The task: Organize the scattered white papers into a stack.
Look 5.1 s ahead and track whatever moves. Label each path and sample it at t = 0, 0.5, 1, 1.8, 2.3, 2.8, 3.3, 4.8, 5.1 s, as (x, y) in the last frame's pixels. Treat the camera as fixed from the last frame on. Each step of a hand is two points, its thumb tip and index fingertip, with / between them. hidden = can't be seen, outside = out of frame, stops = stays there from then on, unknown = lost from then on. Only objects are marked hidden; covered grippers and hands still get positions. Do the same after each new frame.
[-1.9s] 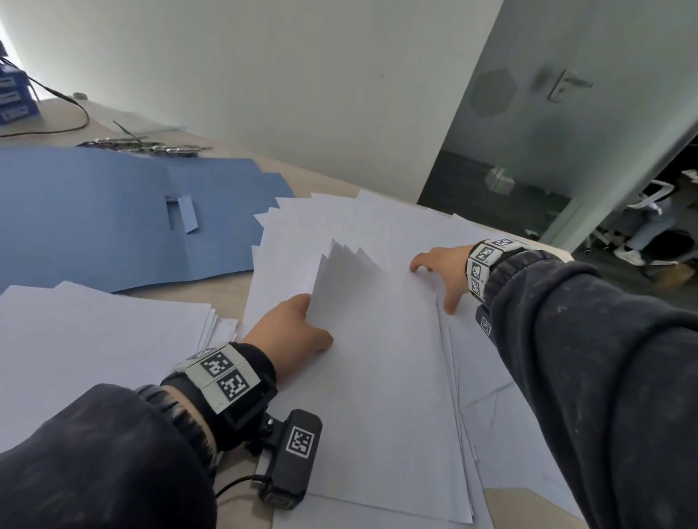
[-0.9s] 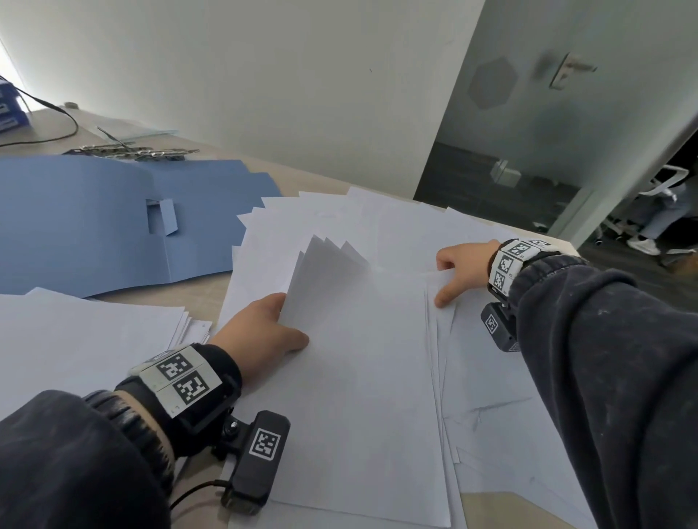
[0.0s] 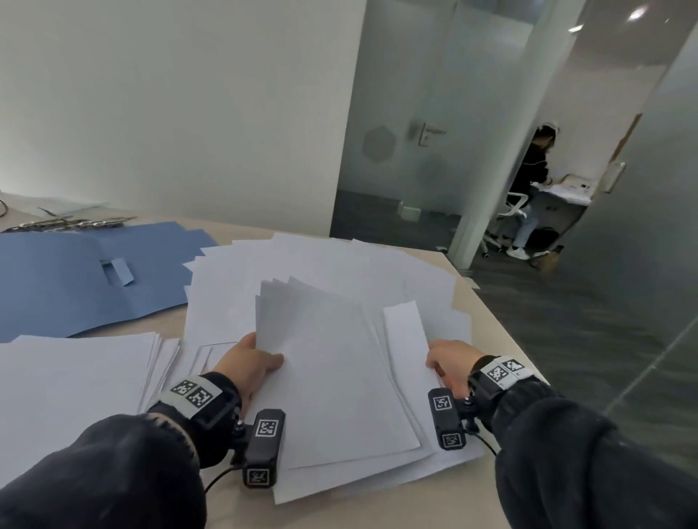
bunch of white paper sheets: (333, 382) (335, 382) (349, 315) (317, 443) (337, 425) (353, 286) (356, 309) (65, 453) (81, 398)
left hand: (275, 366)/(280, 344) (287, 361)/(273, 344) (292, 320)/(288, 288) (260, 378)/(263, 360) (277, 421)/(280, 399) (289, 265)/(286, 274) (309, 326)/(297, 300) outside (106, 403)/(128, 369)
right hand: (427, 366)/(423, 361) (385, 369)/(381, 354) (412, 326)/(423, 305) (357, 421)/(366, 388) (389, 379)/(384, 384) (410, 308)/(407, 303) (396, 335)/(397, 318) (155, 396)/(155, 391) (272, 361)/(266, 365)

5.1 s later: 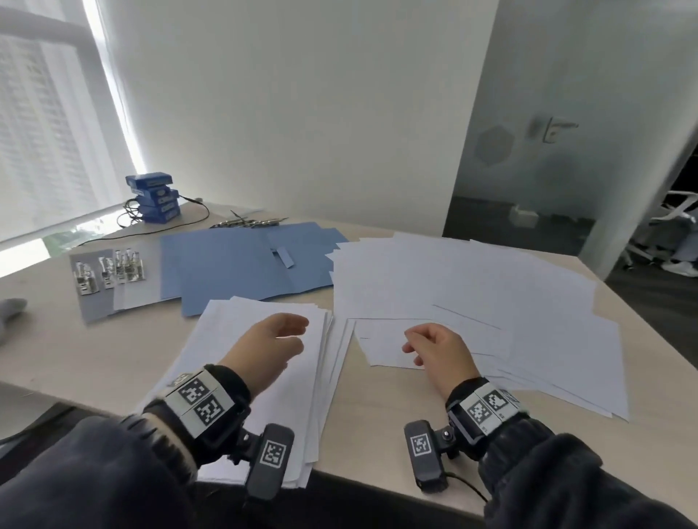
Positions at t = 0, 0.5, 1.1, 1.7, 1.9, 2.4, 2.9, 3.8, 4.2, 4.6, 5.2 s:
bunch of white paper sheets: (540, 344) (540, 344) (540, 344) (530, 327) (529, 327) (534, 318) (525, 339) (550, 358) (556, 368) (568, 369) (558, 369)
left hand: (297, 342)/(311, 321) (433, 355)/(448, 343) (447, 366)/(437, 329) (452, 368)/(438, 329) (449, 371)/(443, 332) (464, 335)/(454, 310) (470, 352)/(458, 321) (493, 395)/(472, 348) (466, 360)/(438, 326) (515, 392)/(488, 357) (466, 316)/(437, 306)
right hand: (412, 331)/(406, 334) (614, 388)/(605, 377) (568, 387)/(577, 364) (581, 349)/(567, 355) (568, 352)/(565, 359) (555, 357)/(558, 364) (563, 346)/(556, 356) (600, 387)/(598, 396) (622, 392)/(626, 394) (639, 415)/(647, 405) (646, 412)/(630, 398)

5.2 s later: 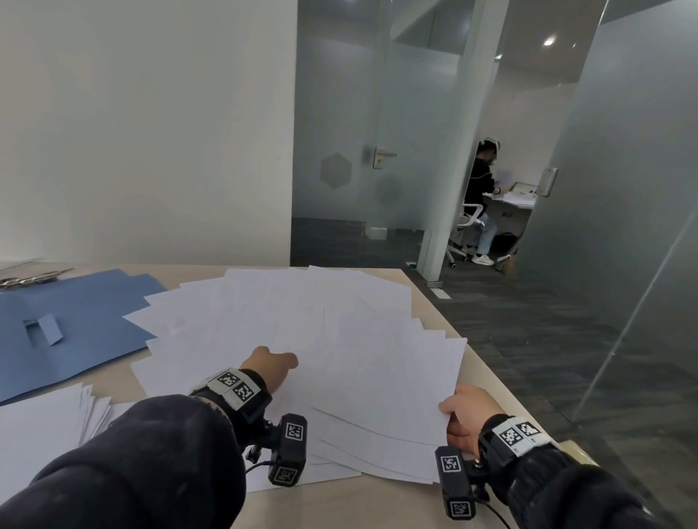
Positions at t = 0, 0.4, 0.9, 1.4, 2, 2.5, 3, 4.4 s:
bunch of white paper sheets: (382, 393) (381, 393) (393, 407) (402, 414) (379, 372) (351, 427) (355, 303) (223, 373)
left hand: (290, 361)/(263, 354) (316, 368)/(314, 374) (342, 416)/(336, 402) (348, 423)/(353, 412) (312, 377)/(304, 370) (294, 437)/(297, 425) (305, 334)/(297, 310) (96, 386)/(120, 361)
right hand: (447, 416)/(437, 405) (446, 417)/(438, 401) (440, 402)/(438, 407) (446, 430)/(449, 427) (436, 400)/(429, 389) (407, 432)/(396, 421) (410, 341)/(415, 315) (276, 371)/(266, 366)

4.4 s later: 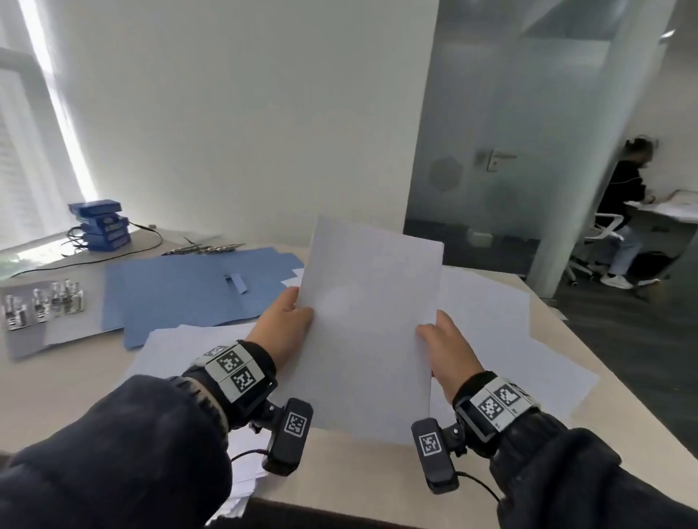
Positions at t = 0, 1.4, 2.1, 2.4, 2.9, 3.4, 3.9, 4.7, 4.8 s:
bunch of white paper sheets: (365, 333) (243, 345) stops
bunch of white paper sheets: hidden (403, 336) (403, 336) (403, 336) (403, 336) (407, 324) (398, 331) (417, 362) (419, 364)
left hand: (307, 313)/(320, 300) (346, 355)/(343, 343) (363, 332)/(343, 321) (365, 327)/(341, 318) (382, 329)/(355, 316) (379, 325)/(370, 327) (369, 346)/(362, 337) (383, 359)/(381, 352) (380, 361)/(379, 351)
right hand: (422, 332)/(412, 327) (448, 365)/(446, 368) (453, 394)/(470, 366) (453, 396)/(470, 367) (453, 397)/(471, 369) (455, 397)/(471, 368) (478, 387)/(498, 353) (429, 382)/(439, 350) (456, 369)/(470, 348)

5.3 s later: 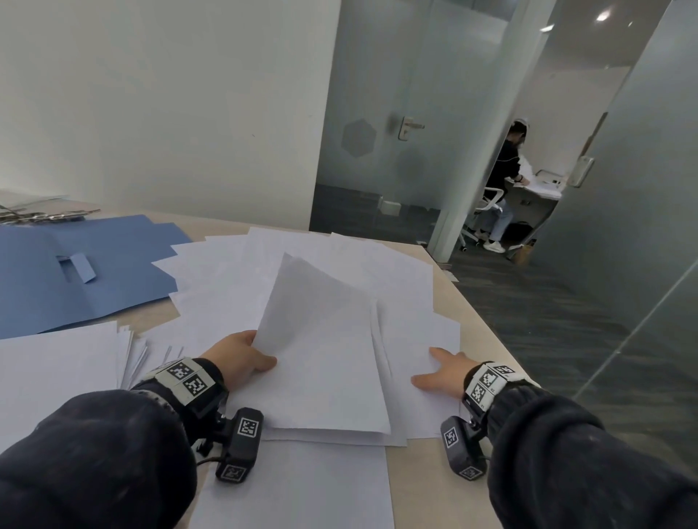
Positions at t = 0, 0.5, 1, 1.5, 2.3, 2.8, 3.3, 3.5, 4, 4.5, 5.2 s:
bunch of white paper sheets: (318, 354) (318, 355) (321, 353) (314, 346) (317, 330) (342, 371) (345, 365) (355, 323) (342, 318) (332, 317) (341, 246)
left hand: (268, 367)/(275, 351) (275, 365)/(278, 350) (273, 363)/(274, 346) (272, 361)/(269, 344) (262, 351)/(271, 331) (283, 375)/(288, 351) (293, 363)/(267, 329) (288, 331)/(269, 313) (296, 303)/(289, 272) (295, 278)/(287, 257) (275, 264)/(270, 238)
right hand: (407, 378)/(431, 347) (429, 346)/(455, 325) (442, 359)/(452, 370) (520, 361)/(507, 361) (561, 372)/(550, 366) (420, 368)/(414, 371) (402, 389)/(393, 374) (409, 363)/(401, 349) (385, 322)/(391, 305) (376, 328)/(378, 318) (377, 305)/(381, 290)

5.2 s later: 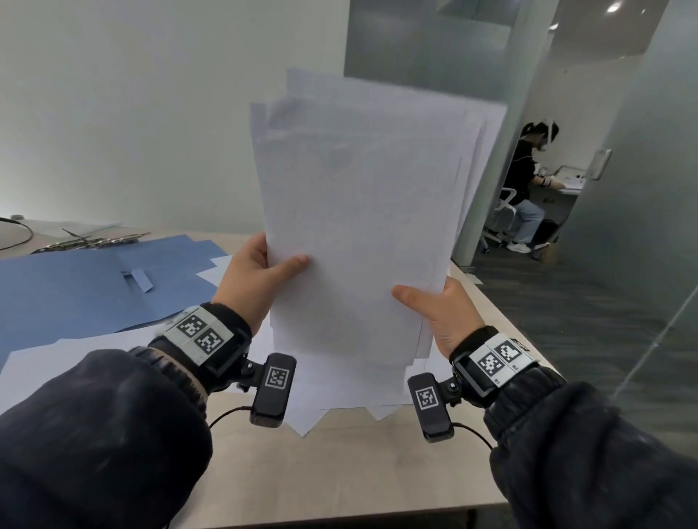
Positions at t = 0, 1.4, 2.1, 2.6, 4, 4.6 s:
bunch of white paper sheets: (358, 240) (331, 232) (323, 240) (333, 266) (332, 279) (332, 287)
left hand: (305, 258)/(299, 238) (276, 233)/(276, 218) (269, 238)/(268, 225) (279, 256)/(280, 241) (272, 267)/(271, 254) (276, 286)/(279, 275)
right hand: (393, 290)/(395, 277) (402, 350)/(391, 349) (404, 309)/(393, 309) (406, 310)/(396, 314) (404, 282)/(399, 277) (382, 286)/(405, 267)

